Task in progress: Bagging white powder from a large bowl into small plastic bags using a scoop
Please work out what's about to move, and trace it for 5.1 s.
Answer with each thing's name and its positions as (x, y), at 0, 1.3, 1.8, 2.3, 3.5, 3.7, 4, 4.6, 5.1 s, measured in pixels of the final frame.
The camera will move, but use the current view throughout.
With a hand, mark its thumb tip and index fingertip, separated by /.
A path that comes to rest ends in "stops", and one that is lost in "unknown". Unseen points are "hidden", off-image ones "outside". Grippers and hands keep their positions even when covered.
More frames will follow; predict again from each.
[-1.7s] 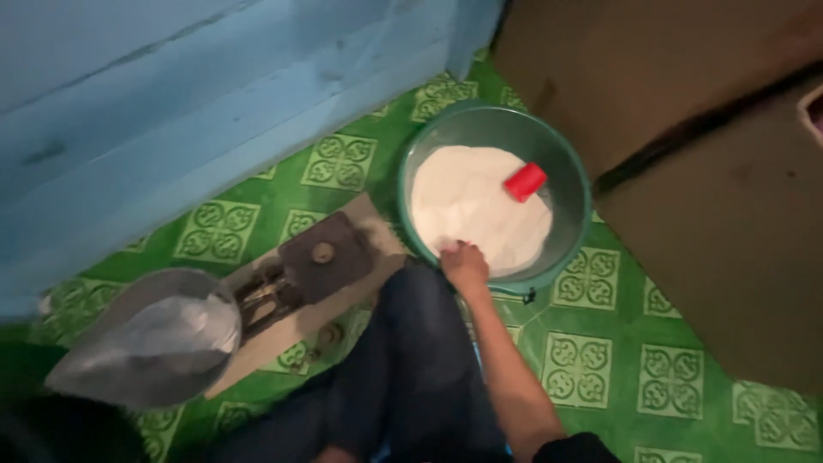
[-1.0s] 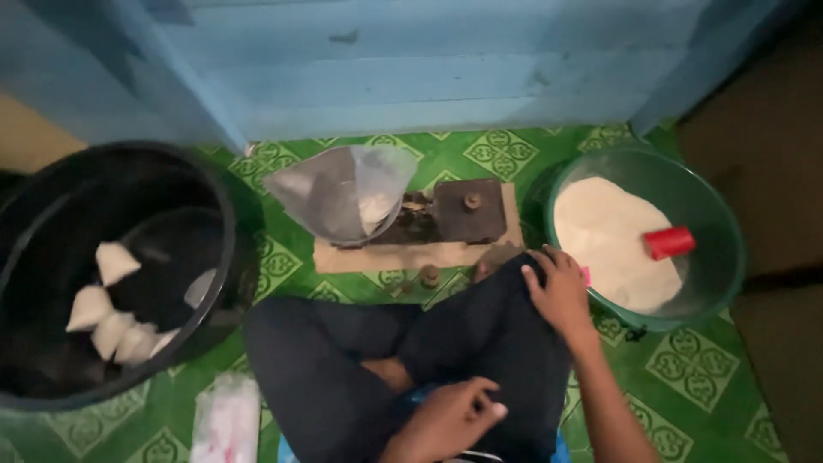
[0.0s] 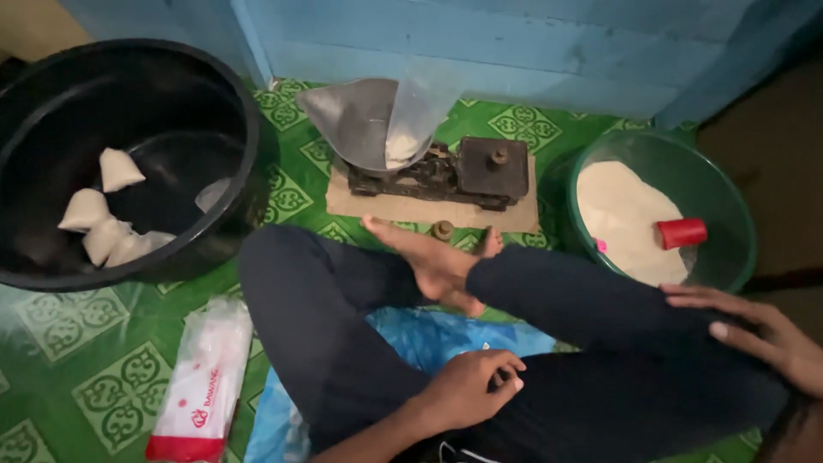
left hand: (520, 382)/(527, 372) (478, 395)/(480, 389) (453, 361)/(460, 360) (431, 330)/(434, 332) (432, 307)/(430, 313) (428, 309)/(429, 313) stops
right hand: (708, 324)/(667, 304) (546, 193)/(524, 208) (547, 282)/(550, 265) (540, 296)/(544, 299) (542, 287)/(539, 285) (539, 290)/(541, 294) (541, 282)/(537, 280) (543, 279)/(541, 284) (540, 274)/(539, 270)

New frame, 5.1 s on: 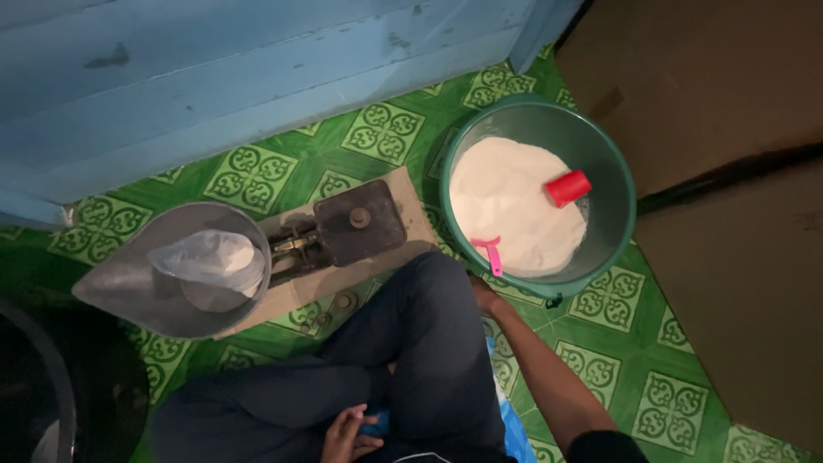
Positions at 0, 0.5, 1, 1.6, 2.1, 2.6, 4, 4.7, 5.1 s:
pink plastic spoon: (492, 252) (492, 252) (492, 252) (492, 252) (492, 252) (492, 252) (495, 250) (513, 228) (514, 221)
left hand: (358, 410)/(364, 406) (359, 412)/(364, 408) (356, 413)/(363, 411) (356, 414)/(364, 408) (356, 411)/(363, 407) (357, 411)/(362, 407) (364, 437)/(365, 413) (352, 406)/(367, 411) unknown
right hand: (457, 299)/(456, 288) (458, 297)/(460, 284) (466, 302)/(457, 302) (457, 305)/(454, 303) (457, 310)/(455, 309) (457, 315)/(454, 305) (509, 267)/(497, 267) (517, 245)/(527, 251) (519, 242)/(527, 248)

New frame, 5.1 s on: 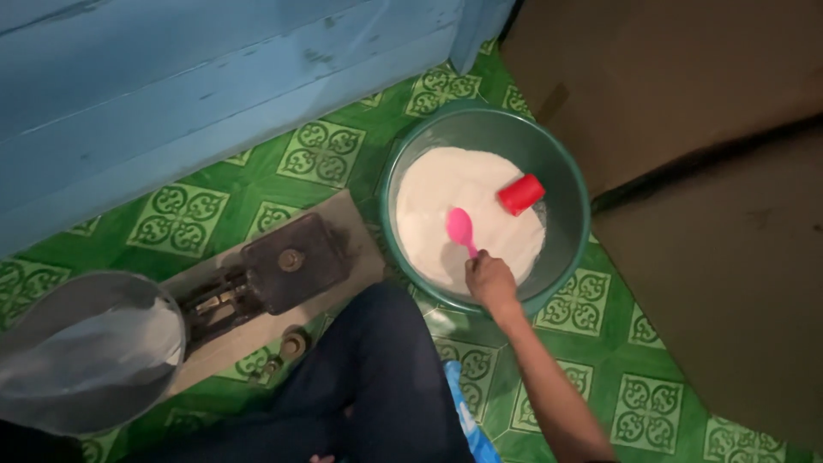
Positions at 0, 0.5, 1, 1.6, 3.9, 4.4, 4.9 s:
pink plastic spoon: (464, 235) (445, 233) (460, 238) (429, 261) (72, 357) (70, 356) (42, 383)
right hand: (471, 259)/(481, 263) (455, 254)/(459, 265) (477, 271)/(481, 284) (462, 305)/(476, 308) outside/(43, 387) (17, 404)/(43, 397) outside

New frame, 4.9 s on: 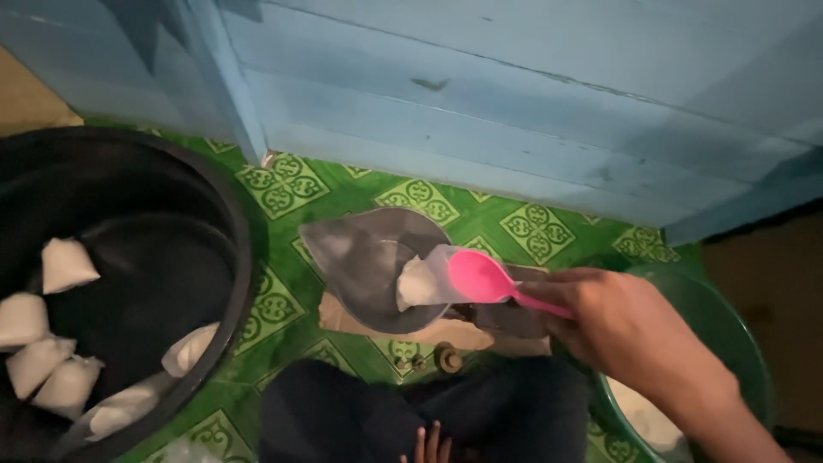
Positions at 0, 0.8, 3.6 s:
pink plastic spoon: (502, 286) (723, 337) (704, 378)
left hand: (452, 447)/(451, 444) outside/(451, 439) (440, 462)/(433, 441)
right hand: (547, 323)/(511, 282) (752, 381)/(758, 356) (717, 420)/(715, 402)

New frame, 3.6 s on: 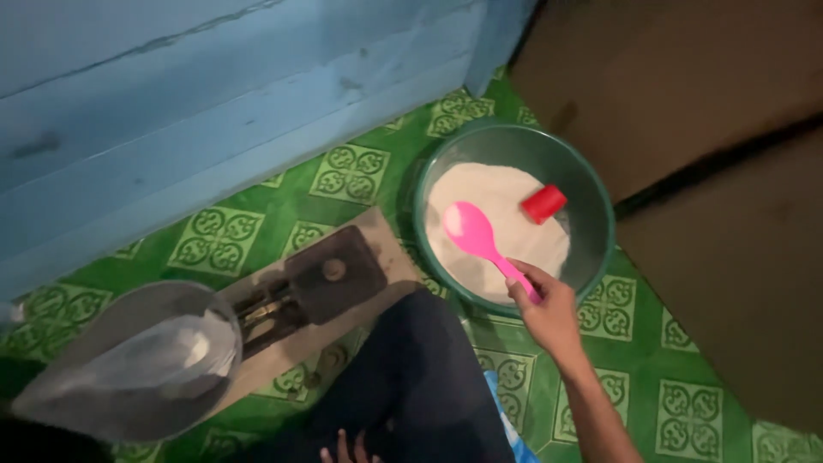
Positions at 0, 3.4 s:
pink plastic spoon: (487, 248) (59, 427)
left hand: (373, 448)/(361, 432) (356, 461)/(347, 438)
right hand: (511, 281)/(508, 261) (130, 444)/(95, 417)

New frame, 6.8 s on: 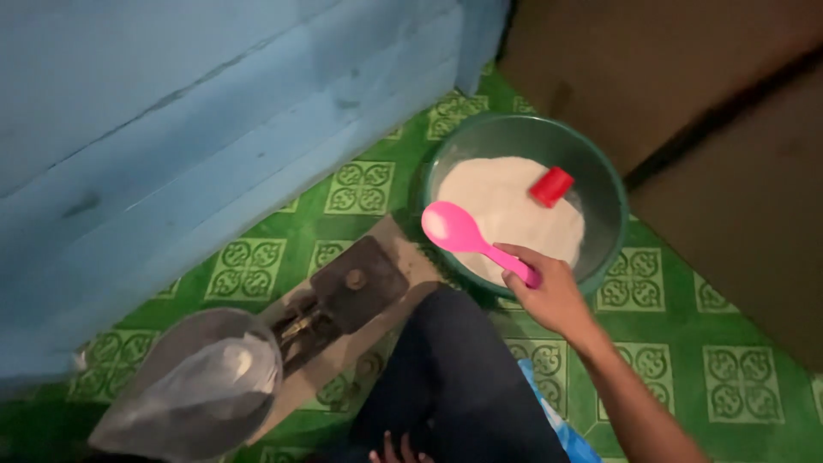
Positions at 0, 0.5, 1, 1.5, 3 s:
pink plastic spoon: (477, 243) (345, 345) (211, 438) (167, 417) (124, 429)
right hand: (509, 276)/(496, 248) (391, 368)/(379, 330) (246, 447)/(242, 403) (194, 420)/(205, 380) (182, 442)/(141, 418)

